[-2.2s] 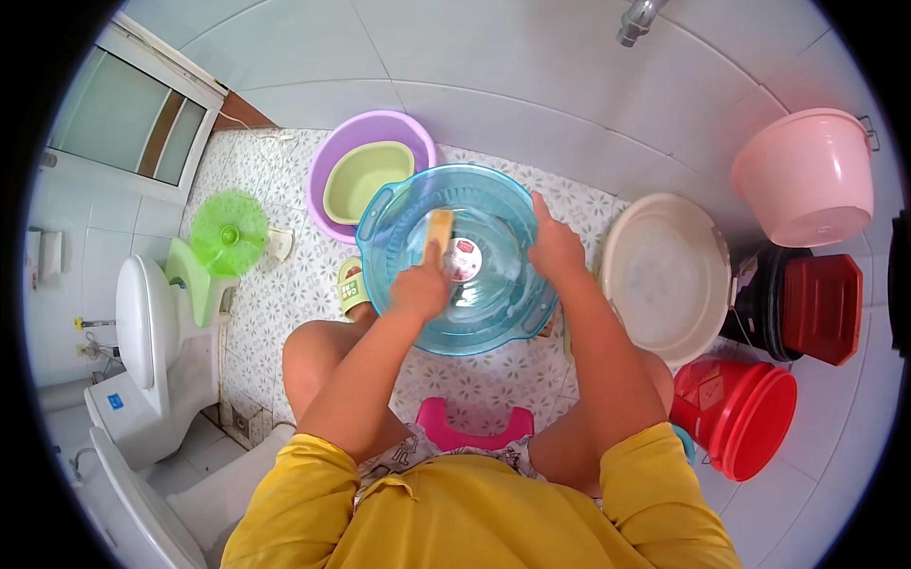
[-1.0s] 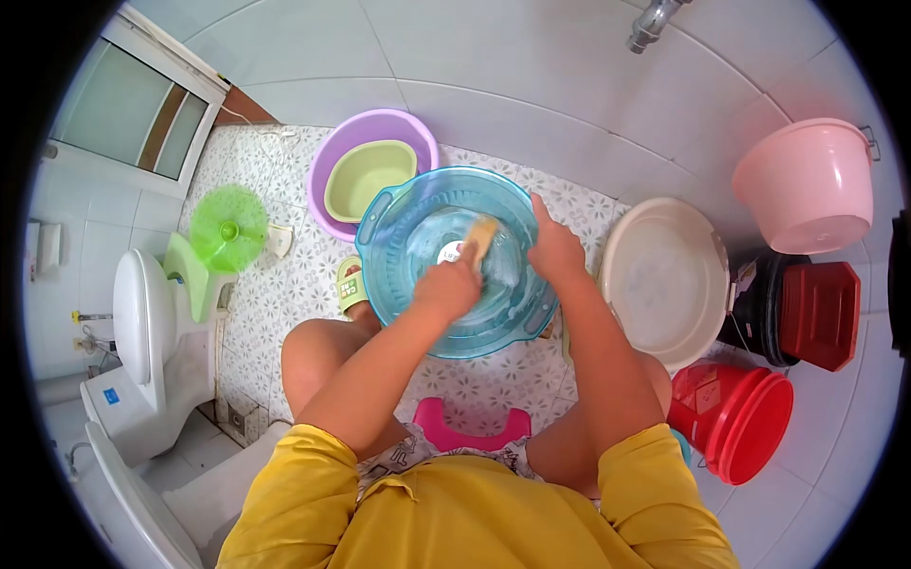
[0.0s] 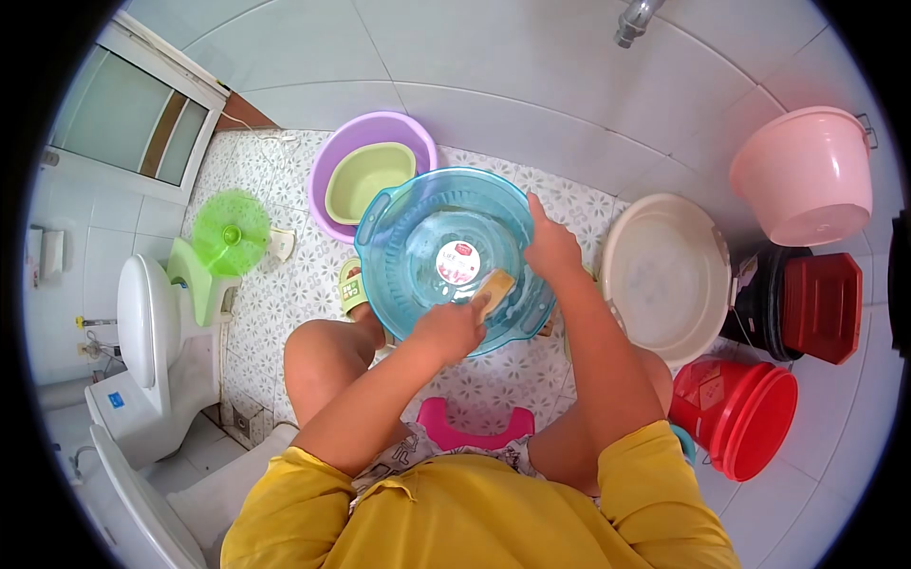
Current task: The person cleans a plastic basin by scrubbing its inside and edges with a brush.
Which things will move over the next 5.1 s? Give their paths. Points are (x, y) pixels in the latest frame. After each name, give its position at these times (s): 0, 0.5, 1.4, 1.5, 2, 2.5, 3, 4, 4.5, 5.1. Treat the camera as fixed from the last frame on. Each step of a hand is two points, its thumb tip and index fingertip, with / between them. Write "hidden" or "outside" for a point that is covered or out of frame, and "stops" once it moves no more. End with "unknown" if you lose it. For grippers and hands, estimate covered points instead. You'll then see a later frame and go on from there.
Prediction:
wooden scrub brush: (491, 294) (443, 237) (452, 231) (454, 230) (497, 289) (444, 232) (495, 255) (500, 289) (476, 230) (422, 264)
left hand: (481, 329)/(484, 292) (453, 274)/(436, 240) (455, 266)/(443, 232) (456, 266)/(445, 231) (484, 323)/(489, 287) (450, 269)/(437, 233) (492, 299)/(488, 259) (485, 326)/(494, 281) (475, 269)/(467, 230) (432, 296)/(412, 265)
right hand: (534, 249)/(535, 196) (534, 247)/(531, 196) (538, 243)/(541, 187) (540, 243)/(544, 186) (547, 243)/(562, 188) (547, 245)/(560, 193) (548, 243)/(559, 195) (546, 244)/(553, 197) stops

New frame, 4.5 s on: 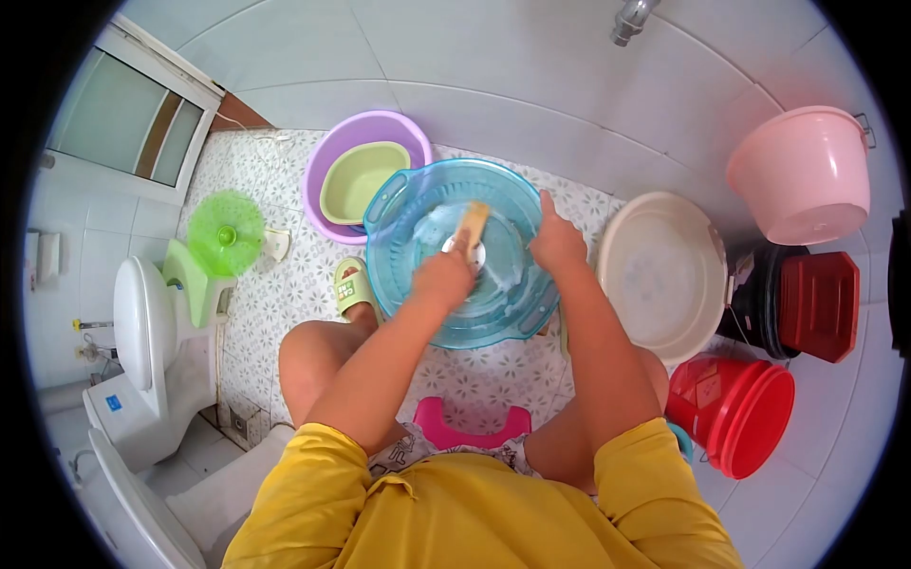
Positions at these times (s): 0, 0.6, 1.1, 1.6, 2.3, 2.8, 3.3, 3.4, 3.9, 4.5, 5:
wooden scrub brush: (471, 229) (417, 264) (459, 255) (454, 273) (433, 244) (463, 251) (438, 229) (455, 225) (479, 254) (494, 268) (478, 246)
left hand: (471, 269)/(462, 229) (427, 296)/(407, 265) (463, 296)/(447, 257) (460, 311)/(444, 274) (428, 280)/(425, 246) (461, 291)/(455, 255) (450, 266)/(434, 231) (459, 268)/(447, 228) (476, 299)/(477, 259) (485, 313)/(488, 270) (466, 287)/(462, 249)
right hand: (540, 242)/(547, 194) (537, 244)/(544, 195) (535, 244)/(544, 195) (536, 246)/(547, 194) (537, 244)/(542, 186) (534, 242)/(542, 188) (532, 233)/(541, 189) (532, 233)/(541, 189) (533, 235)/(541, 186) (522, 245)/(514, 193) (521, 248)/(516, 201)

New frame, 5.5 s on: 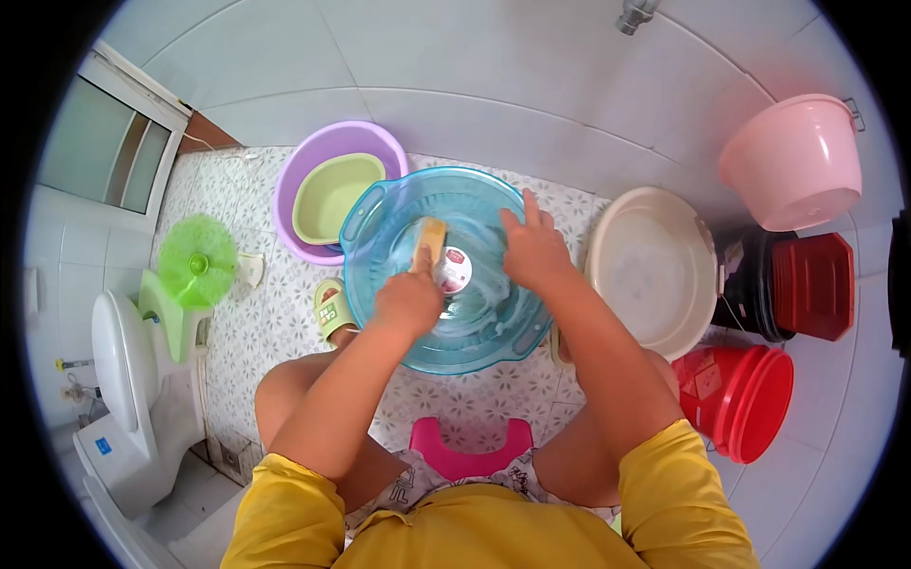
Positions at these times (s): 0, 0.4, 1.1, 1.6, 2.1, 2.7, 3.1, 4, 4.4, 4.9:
wooden scrub brush: (428, 246) (482, 296) (484, 298) (484, 294) (390, 302) (442, 258) (461, 263) (438, 318) (442, 247) (432, 321)
left hand: (435, 288)/(423, 250) (472, 341)/(470, 298) (460, 339)/(479, 298) (454, 341)/(479, 297) (365, 340)/(377, 314) (467, 302)/(423, 271) (356, 254)/(349, 242) (349, 252)/(356, 197) stops
right hand: (515, 258)/(508, 213) (512, 256)/(508, 213) (524, 252)/(512, 216) (518, 248)/(514, 228) (516, 247)/(511, 229) (438, 287)/(444, 278) (459, 276)/(459, 267) (500, 336)/(451, 321) (470, 298)/(452, 247) (481, 350)/(443, 320)

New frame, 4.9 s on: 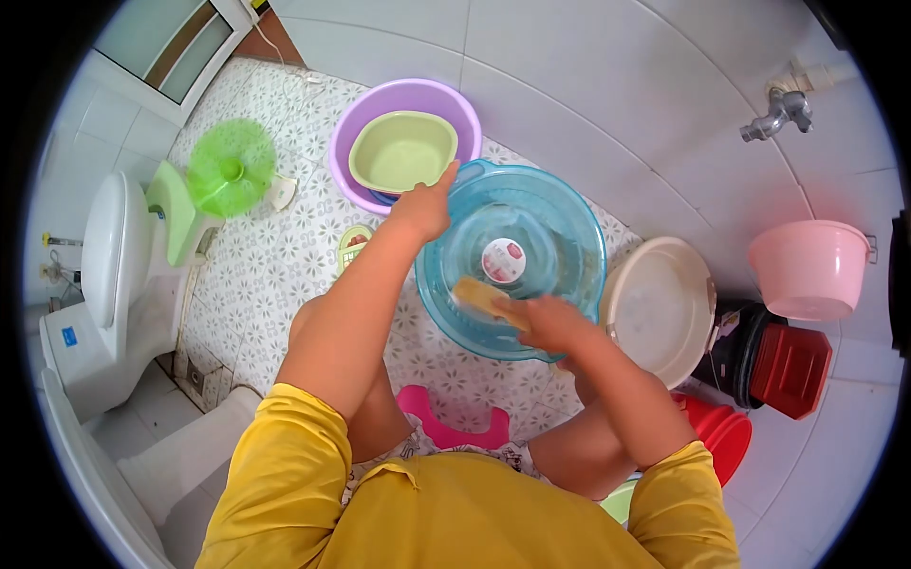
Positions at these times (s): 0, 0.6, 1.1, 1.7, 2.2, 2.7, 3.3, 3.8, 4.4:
wooden scrub brush: (485, 299) (533, 314) (508, 310) (502, 255) (510, 272) (524, 305) (481, 265) (511, 230) (494, 252)
right hand: (523, 337)/(495, 301) (576, 337)/(539, 314) (552, 333)/(522, 315) (533, 298)/(514, 262) (543, 313)/(522, 281) (559, 330)/(532, 308) (510, 309)/(494, 274) (516, 280)/(515, 239) (501, 300)/(500, 255)

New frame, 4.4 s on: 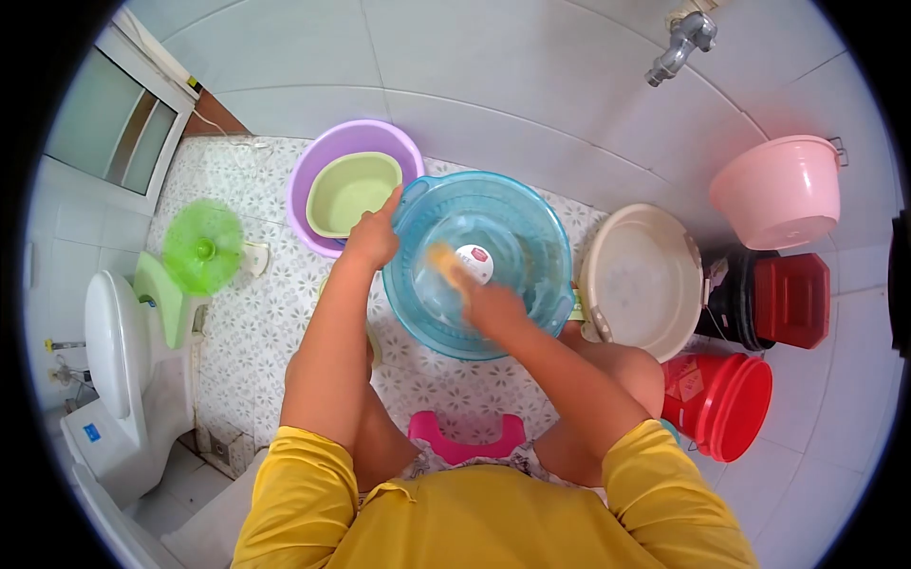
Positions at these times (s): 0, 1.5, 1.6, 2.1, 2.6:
wooden scrub brush: (451, 269) (479, 283) (486, 301) (499, 301) (505, 300)
right hand: (469, 312)/(458, 270) (498, 317)/(486, 287) (508, 336)/(494, 312) (501, 332)/(503, 302) (506, 337)/(509, 317)

